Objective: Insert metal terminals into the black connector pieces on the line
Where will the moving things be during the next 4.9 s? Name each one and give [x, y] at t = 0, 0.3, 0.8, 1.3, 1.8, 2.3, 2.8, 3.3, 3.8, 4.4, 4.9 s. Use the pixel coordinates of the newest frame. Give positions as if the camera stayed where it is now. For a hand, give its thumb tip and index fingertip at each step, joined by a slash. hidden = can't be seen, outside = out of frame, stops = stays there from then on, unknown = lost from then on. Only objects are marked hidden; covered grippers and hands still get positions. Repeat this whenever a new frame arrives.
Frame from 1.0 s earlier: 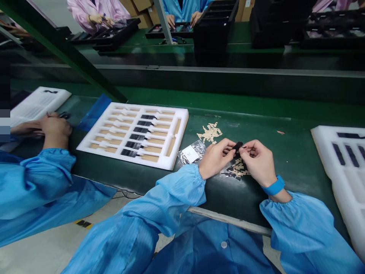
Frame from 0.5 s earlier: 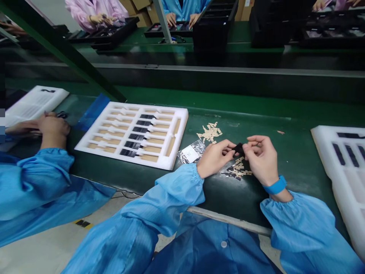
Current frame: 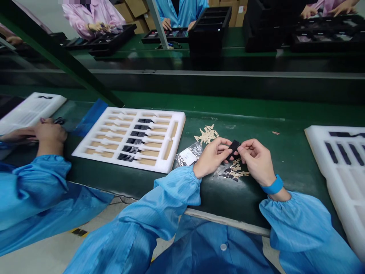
black connector piece: [234, 147] [236, 147] [235, 150] [236, 149] [241, 151] [242, 152] [240, 152] [241, 152] [246, 152] [238, 149] [242, 141]
left hand: [235, 150]/[231, 145] [236, 151]/[232, 146] [235, 151]/[234, 147] [235, 150]/[234, 147] [236, 152]/[235, 148] [236, 152]/[237, 149] [236, 152]/[237, 149] [236, 151]/[235, 150] [236, 151]/[237, 150] [232, 150]/[236, 145] [229, 145]/[234, 149]
right hand: [237, 148]/[241, 149] [237, 147]/[242, 150] [238, 148]/[239, 149] [237, 149]/[239, 148] [244, 144]/[246, 147] [244, 143]/[245, 147] [243, 143]/[244, 148] [240, 145]/[233, 145] [248, 140]/[236, 143] [241, 145]/[241, 148] [251, 139]/[255, 140]

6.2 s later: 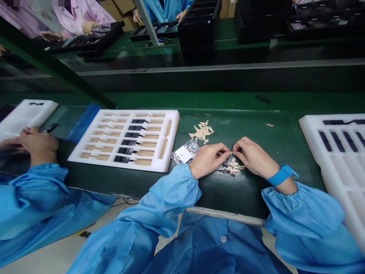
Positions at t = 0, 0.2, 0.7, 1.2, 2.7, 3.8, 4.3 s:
small black and gold strip: [231, 153] [230, 150] [229, 151] [228, 151] [227, 146] [225, 148] [230, 142]
left hand: [229, 152]/[228, 154] [233, 162]/[231, 163] [226, 148]/[229, 145] [225, 150]/[229, 146] [225, 146]/[227, 145] [223, 148]/[225, 149] [206, 132]/[206, 134]
right hand: [235, 151]/[235, 152] [235, 150]/[236, 150] [234, 150]/[235, 150] [233, 151]/[233, 150] [226, 145]/[226, 149] [226, 148]/[226, 151] [230, 144]/[232, 147]

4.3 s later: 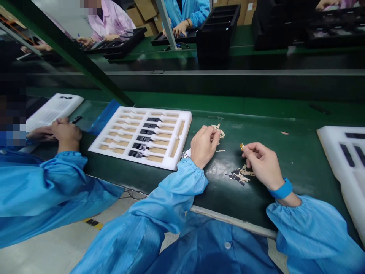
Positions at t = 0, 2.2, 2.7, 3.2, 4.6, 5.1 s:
small black and gold strip: [242, 147] hidden [245, 152] [241, 147] [245, 143] [246, 141]
small beige backing paper: [222, 135] hidden [236, 134] stops
left hand: [218, 134]/[218, 137] [234, 141]/[233, 137] [242, 151]/[239, 139] [241, 151]/[235, 150] unknown

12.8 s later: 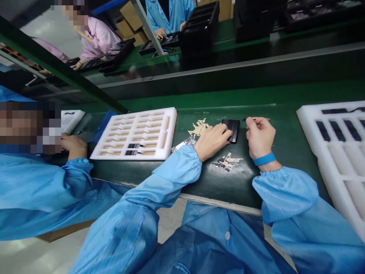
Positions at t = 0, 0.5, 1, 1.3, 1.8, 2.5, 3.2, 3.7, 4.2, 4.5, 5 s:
left hand: [228, 142]/[229, 135] [226, 140]/[224, 138] [221, 141]/[218, 137] [227, 141]/[227, 138] [222, 144]/[225, 135] stops
right hand: [248, 117]/[249, 121] [244, 120]/[246, 124] [227, 131]/[236, 123] [227, 131]/[235, 122] [224, 137]/[227, 136] [226, 138]/[228, 138] stops

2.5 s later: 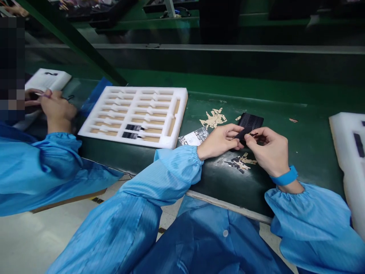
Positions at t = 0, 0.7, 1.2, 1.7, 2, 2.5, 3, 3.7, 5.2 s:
left hand: [238, 144]/[245, 132] [239, 145]/[245, 132] [239, 145]/[246, 133] [239, 145]/[246, 133] [240, 145]/[246, 133] [240, 146]/[246, 133] [240, 145]/[245, 133] [246, 141]/[244, 133] [242, 141]/[241, 134]

